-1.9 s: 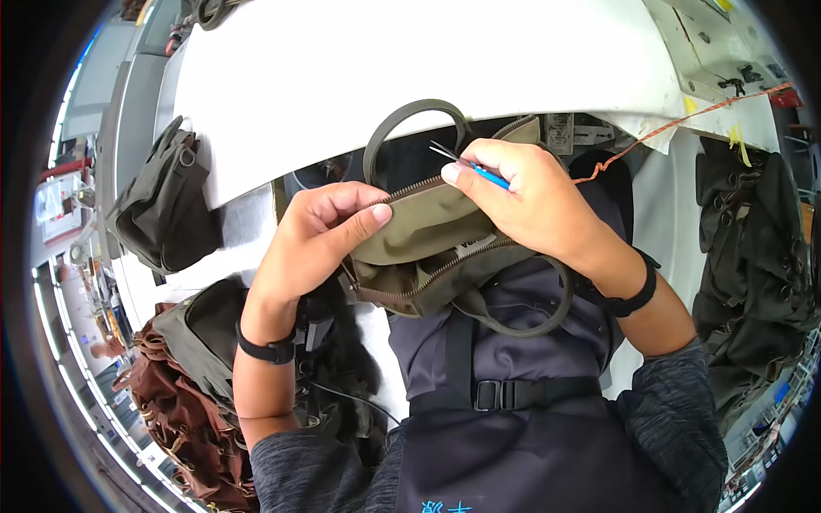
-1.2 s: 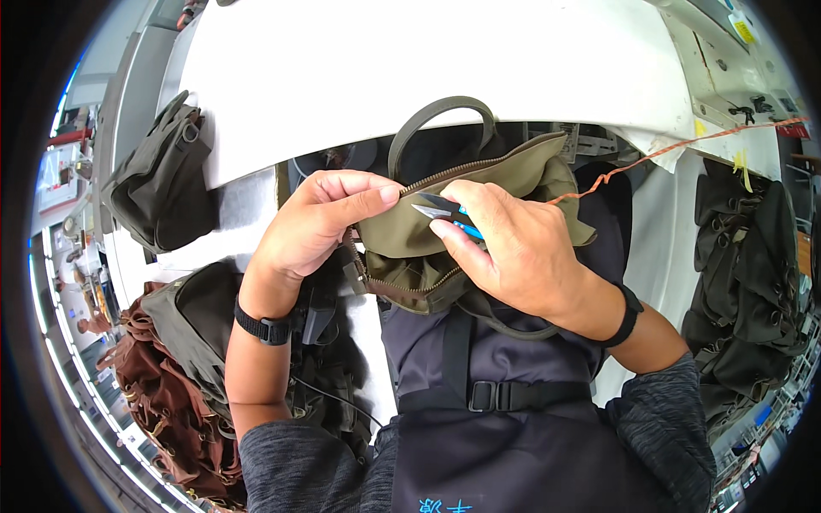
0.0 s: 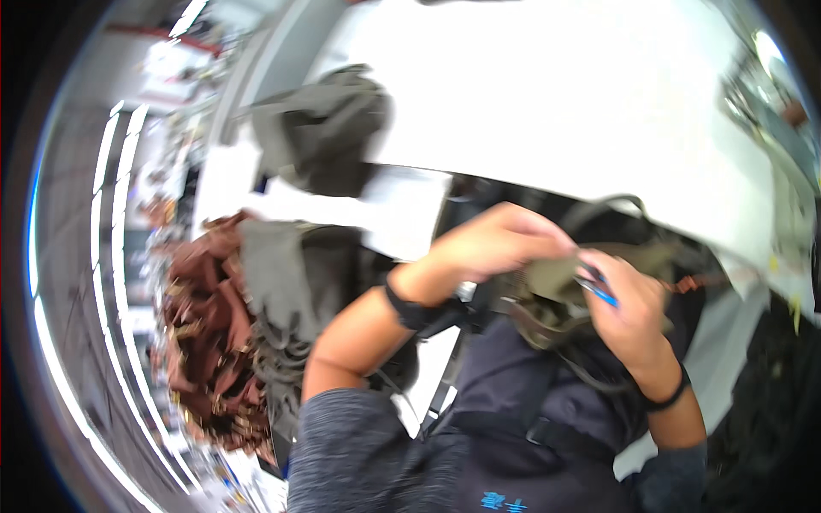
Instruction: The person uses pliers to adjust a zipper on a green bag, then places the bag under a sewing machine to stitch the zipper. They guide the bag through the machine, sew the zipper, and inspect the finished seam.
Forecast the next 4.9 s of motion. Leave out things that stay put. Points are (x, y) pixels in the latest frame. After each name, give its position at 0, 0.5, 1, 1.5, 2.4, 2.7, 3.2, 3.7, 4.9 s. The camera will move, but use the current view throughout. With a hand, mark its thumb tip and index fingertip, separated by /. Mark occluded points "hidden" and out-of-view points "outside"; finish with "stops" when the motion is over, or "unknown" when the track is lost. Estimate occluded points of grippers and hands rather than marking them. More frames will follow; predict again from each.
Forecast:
olive green zippered handbag: (571, 289) (568, 290) (586, 290) (594, 289) (609, 288) (611, 290) (610, 289) (605, 288) (616, 290)
blue-handled thread snips on an orange cord: (599, 290) (591, 291) (642, 281) (643, 287) (633, 297) (634, 302) (625, 308) (629, 304) (634, 312)
left hand: (564, 247)/(571, 255) (574, 249)/(580, 259) (559, 247)/(567, 257) (560, 263)/(564, 256) (550, 303)/(566, 286) (561, 306)/(576, 291) (560, 302)/(566, 299) (566, 260)/(565, 258) (590, 300)/(576, 287)
right hand: (590, 281)/(588, 254) (593, 281)/(594, 257) (615, 274)/(632, 257) (613, 281)/(615, 277) (586, 297)/(590, 321) (585, 301)/(584, 320) (574, 304)/(571, 323) (580, 300)/(576, 326) (605, 293)/(597, 316)

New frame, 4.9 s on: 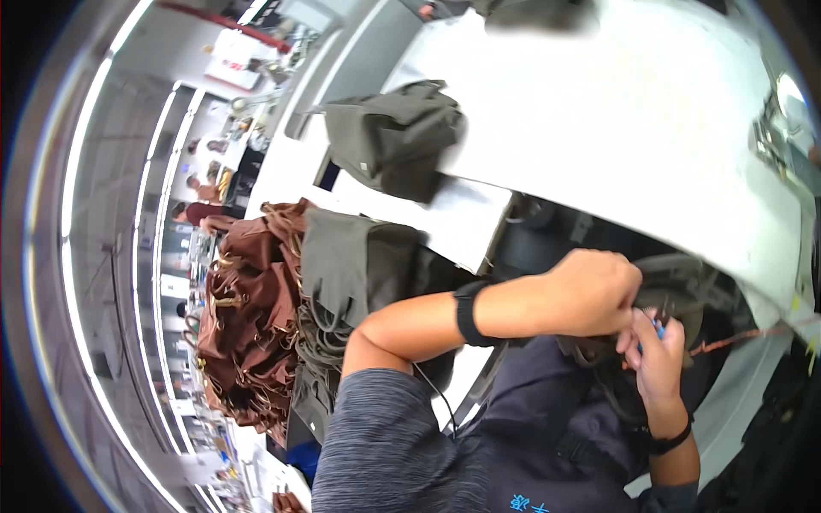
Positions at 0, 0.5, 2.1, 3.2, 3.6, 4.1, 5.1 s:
olive green zippered handbag: (648, 308) (627, 315) (653, 319) (653, 328) (664, 311) (657, 311) (638, 313)
blue-handled thread snips on an orange cord: (661, 327) (652, 333) (645, 362) (775, 260) stops
left hand: (624, 314)/(613, 301) (620, 304)/(599, 303) (647, 307)/(657, 319) (645, 297)/(647, 311) (623, 286)/(643, 282) (607, 302)/(630, 295) (572, 302)/(598, 287)
right hand: (638, 310)/(629, 331) (640, 307)/(632, 328) (628, 361)/(648, 345) (662, 312)/(662, 304) (707, 278)/(703, 285) (669, 316)/(684, 331) (688, 365)/(692, 376)

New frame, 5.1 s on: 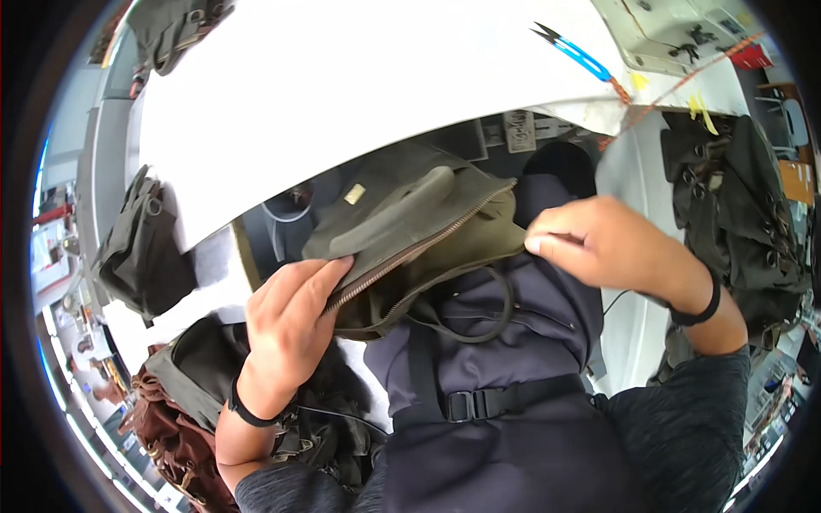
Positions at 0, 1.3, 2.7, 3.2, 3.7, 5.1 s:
olive green zippered handbag: (417, 244) (397, 229) (425, 238) (410, 246) (410, 243) (404, 254)
left hand: (337, 289)/(344, 257) (331, 237)/(350, 224) (361, 254)/(364, 233) (336, 241)/(339, 226) (338, 239)/(346, 222) (348, 225)/(353, 222)
right hand: (538, 245)/(556, 249) (373, 255)/(396, 258) (382, 240)/(378, 245) (420, 233)/(426, 231) (387, 236)/(392, 229) (385, 238)/(376, 222)

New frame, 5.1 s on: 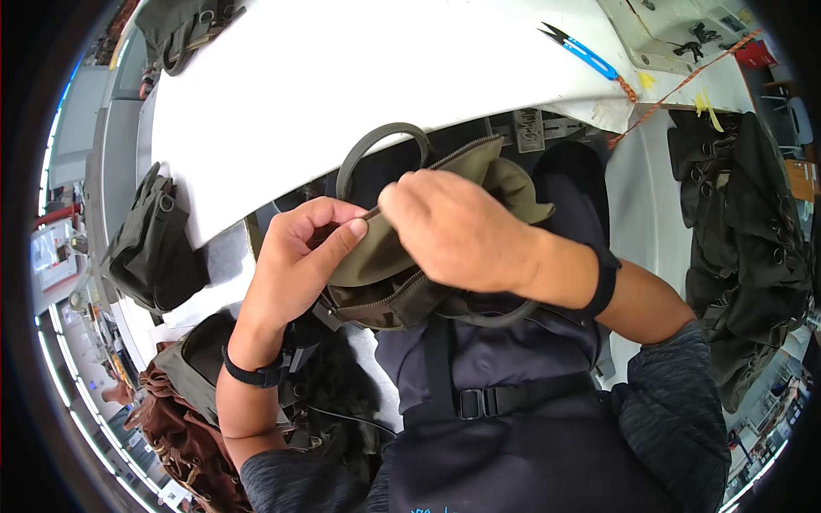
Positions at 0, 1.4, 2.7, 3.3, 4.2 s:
olive green zippered handbag: (417, 250) (419, 240) (454, 239) (453, 240) (445, 258)
left hand: (362, 220)/(367, 219) (345, 224)/(353, 207) (395, 239)/(410, 216) (402, 267)/(413, 244) (403, 259)/(412, 248)
right hand: (399, 233)/(391, 217) (424, 217)/(428, 216) (439, 292)/(445, 304) (452, 279)/(460, 266) (442, 247)/(440, 236)

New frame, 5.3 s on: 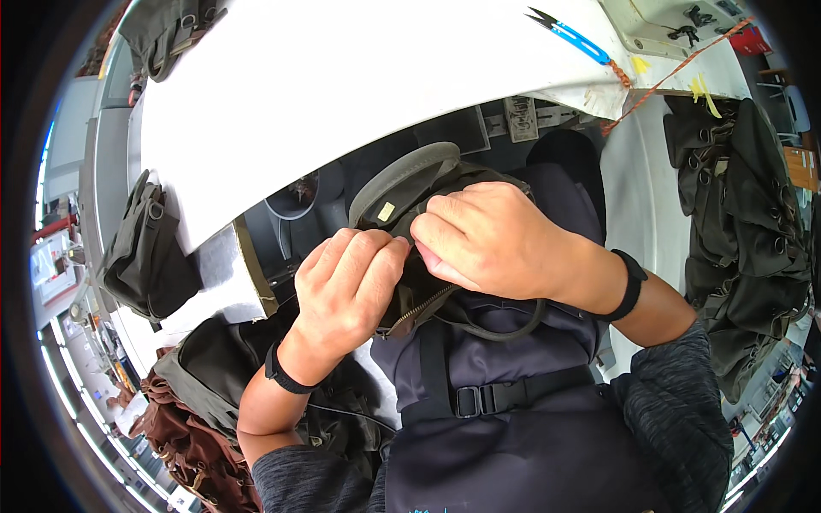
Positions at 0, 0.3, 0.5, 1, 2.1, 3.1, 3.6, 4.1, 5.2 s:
olive green zippered handbag: (430, 250) (431, 249) (434, 250) (437, 247) (448, 245) (424, 240) (398, 245) (405, 232) (381, 242)
left hand: (395, 255)/(398, 243) (384, 254)/(387, 245) (387, 264)/(393, 241) (399, 256)/(405, 236) (407, 254)/(420, 244) (373, 209)/(374, 180) (364, 198)/(376, 193) (338, 220)/(362, 192) (274, 246)/(285, 232)
right hand: (431, 247)/(442, 237) (463, 208)/(470, 200) (444, 224)/(447, 220) (437, 210)/(443, 205) (444, 203)/(456, 210) (420, 184)/(425, 174) (409, 181)/(409, 171) (443, 119)/(431, 103) (350, 267)/(342, 260)

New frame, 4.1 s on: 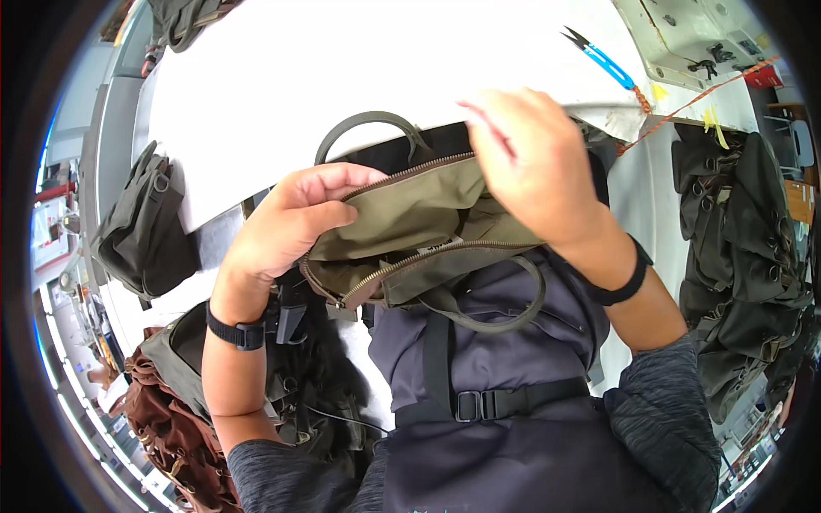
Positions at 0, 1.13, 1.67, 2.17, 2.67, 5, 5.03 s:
olive green zippered handbag: (423, 231) (400, 238) (425, 239) (427, 232) (446, 243) (453, 279) (455, 278)
left hand: (358, 211)/(384, 186) (288, 231)/(299, 219) (336, 274)/(330, 238) (348, 304)/(343, 272) (363, 257)/(388, 234) (451, 210)/(450, 194) (449, 210)/(449, 199)
right hand: (477, 123)/(468, 106) (367, 260)/(358, 252) (352, 248)/(359, 274) (366, 258)/(363, 281) (418, 271)/(409, 281) (482, 186)/(472, 203) (482, 189)/(469, 202)

